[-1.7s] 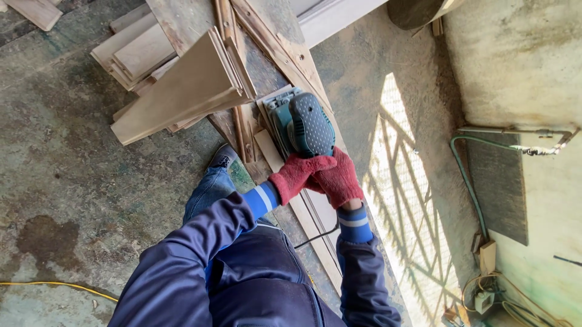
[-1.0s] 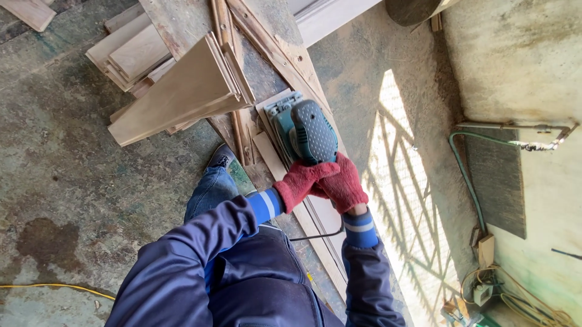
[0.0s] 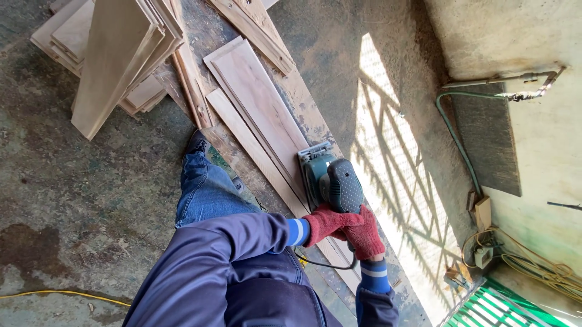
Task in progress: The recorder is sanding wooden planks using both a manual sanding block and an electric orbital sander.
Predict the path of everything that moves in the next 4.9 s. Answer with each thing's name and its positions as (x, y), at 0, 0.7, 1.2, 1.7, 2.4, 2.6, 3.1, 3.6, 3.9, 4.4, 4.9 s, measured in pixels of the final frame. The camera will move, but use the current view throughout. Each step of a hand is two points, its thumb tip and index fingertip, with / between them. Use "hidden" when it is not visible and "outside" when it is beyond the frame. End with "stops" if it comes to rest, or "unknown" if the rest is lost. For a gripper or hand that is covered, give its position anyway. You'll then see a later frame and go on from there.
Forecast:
teal electric orbital sander: (334, 183) (266, 90) (256, 44) (302, 114) (343, 190) (333, 179) (281, 103) (237, 44) (255, 70) (303, 148) (351, 210)
left hand: (362, 219)/(352, 214) (308, 118)/(299, 123) (292, 71)/(291, 81) (336, 147)/(328, 150) (366, 228)/(353, 222) (363, 217)/(344, 209) (317, 140)/(309, 141) (276, 79)/(275, 86) (292, 103)/(287, 108) (332, 182)/(323, 180) (373, 251)/(360, 243)
right hand: (338, 217)/(342, 224) (279, 122)/(284, 124) (274, 86)/(279, 88) (312, 150)/(316, 145) (342, 218)/(342, 229) (338, 197)/(337, 210) (285, 139)/(295, 145) (251, 85)/(257, 85) (263, 106)/(276, 109) (311, 181)/(315, 178) (351, 237)/(351, 250)

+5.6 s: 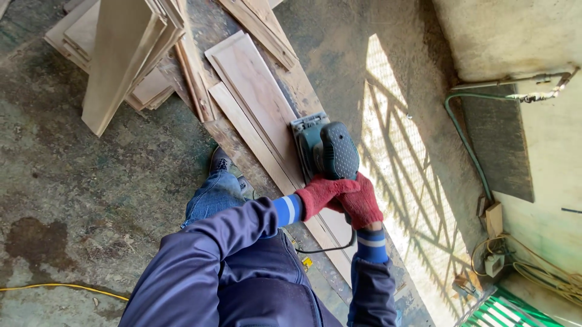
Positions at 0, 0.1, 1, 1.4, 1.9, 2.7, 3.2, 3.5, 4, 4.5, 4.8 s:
teal electric orbital sander: (329, 151) (322, 139) (326, 145) (357, 202) (373, 250) (331, 157) (293, 104) (312, 141) (352, 214) (372, 251) (361, 228)
left hand: (361, 183)/(352, 183) (357, 172)/(348, 172) (356, 181)/(349, 178) (383, 241)/(368, 232) (397, 294)/(375, 275) (370, 197)/(350, 185) (332, 141)/(322, 140) (345, 174)/(334, 169) (378, 254)/(363, 244) (390, 293)/(383, 284) (388, 269)/(369, 255)
right hand: (338, 178)/(338, 188) (332, 168)/(334, 177) (334, 176)/(338, 179) (360, 227)/(361, 236) (375, 277)/(374, 278) (334, 187)/(337, 191) (301, 137)/(306, 131) (318, 170)/(329, 169) (356, 243)/(358, 245) (373, 281)/(375, 279) (369, 248)/(364, 259)

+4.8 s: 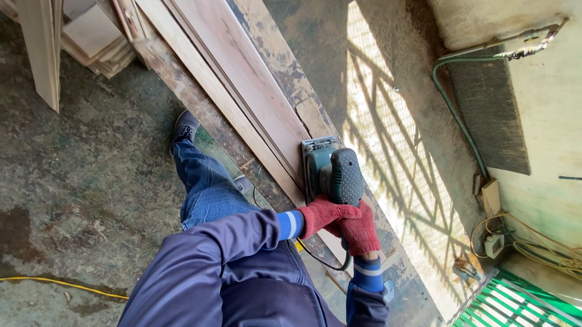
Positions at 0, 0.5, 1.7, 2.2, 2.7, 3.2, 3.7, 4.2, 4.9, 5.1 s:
teal electric orbital sander: (335, 174) (284, 73) (264, 38) (322, 145) (320, 149) (245, 39) (220, 12) (310, 128) (355, 199) (339, 174)
left hand: (365, 213)/(346, 207) (315, 106)/(303, 114) (296, 77)/(290, 90) (352, 188)/(333, 183) (349, 194)/(331, 189) (278, 80)/(277, 90) (256, 64)/(258, 70) (327, 172)/(319, 169) (385, 249)/(360, 234) (363, 219)/(345, 207)
right hand: (344, 195)/(340, 209) (291, 102)/(294, 120) (266, 58)/(278, 79) (327, 173)/(323, 183) (321, 177)/(317, 187) (255, 72)/(255, 85) (231, 45)/(239, 54) (320, 162)/(316, 163) (356, 227)/(348, 227) (344, 203)/(337, 203)

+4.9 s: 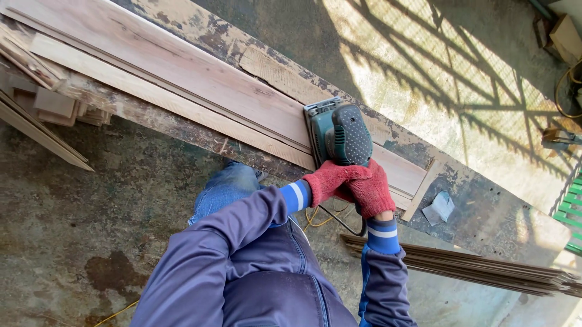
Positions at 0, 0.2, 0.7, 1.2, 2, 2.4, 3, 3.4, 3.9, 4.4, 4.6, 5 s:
teal electric orbital sander: (340, 134) (310, 117) (281, 100) (376, 159) (400, 165) (336, 136) (329, 128) (391, 162) (439, 181) (403, 166) (373, 158) (369, 160)
left hand: (384, 176)/(363, 167) (349, 153)/(336, 147) (325, 124)/(317, 126) (420, 181)/(398, 176) (447, 194)/(425, 193) (395, 160)/(375, 152) (387, 149)/(364, 145) (448, 192)/(415, 186) (483, 223)/(452, 216) (457, 199)/(429, 194) (420, 176)/(408, 177) (407, 171)/(404, 180)
right hand: (352, 163)/(349, 166) (325, 146)/(324, 147) (308, 126)/(304, 127) (397, 189)/(390, 186) (413, 187)/(413, 186) (363, 157)/(359, 157) (358, 151)/(352, 150) (408, 188)/(404, 183) (432, 220)/(438, 205) (417, 194)/(417, 190) (400, 181)/(397, 179) (391, 203)/(392, 166)

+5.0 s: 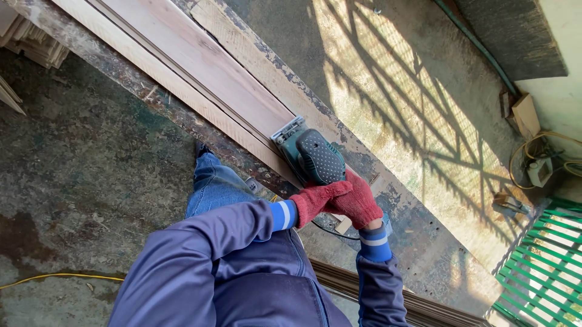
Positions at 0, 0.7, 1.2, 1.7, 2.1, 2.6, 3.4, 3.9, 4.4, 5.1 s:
teal electric orbital sander: (312, 154) (370, 185) (313, 133) (258, 81) (312, 132) (371, 184) (349, 170) (382, 189) (360, 176) (249, 86)
left hand: (347, 174)/(346, 188) (397, 224)/(389, 221) (354, 165)/(341, 165) (305, 109)/(298, 115) (370, 162)/(338, 166) (407, 225)/(377, 221) (383, 201)/(367, 203) (411, 236)/(390, 231) (391, 222)/(375, 220) (298, 118)/(293, 121)
right hand: (322, 202)/(332, 164) (373, 221)/(379, 212) (327, 168)/(334, 168) (282, 114)/(281, 114) (332, 162)/(325, 160) (369, 214)/(373, 216) (364, 202)/(361, 201) (379, 224)/(394, 215) (365, 203)/(369, 213) (268, 116)/(275, 125)

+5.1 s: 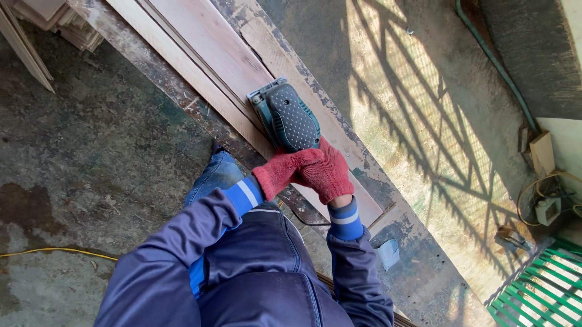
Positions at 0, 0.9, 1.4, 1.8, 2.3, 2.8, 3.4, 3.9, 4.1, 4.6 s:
teal electric orbital sander: (287, 116) (362, 195) (393, 223) (362, 196) (373, 204) (394, 222) (339, 166) (247, 58) (209, 13) outside
left hand: (331, 155)/(322, 151) (393, 238)/(379, 227) (417, 269)/(401, 258) (400, 238)/(381, 229) (418, 252)/(390, 234) (414, 268)/(402, 260) (379, 211)/(358, 200) (268, 71)/(271, 101) (230, 30)/(247, 62) outside
right hand: (302, 149)/(306, 154) (372, 225)/(368, 227) (387, 256)/(394, 258) (372, 227)/(371, 223) (379, 238)/(380, 229) (390, 266)/(393, 253) (342, 201)/(346, 212) (262, 108)/(270, 124) (224, 54)/(239, 72) outside

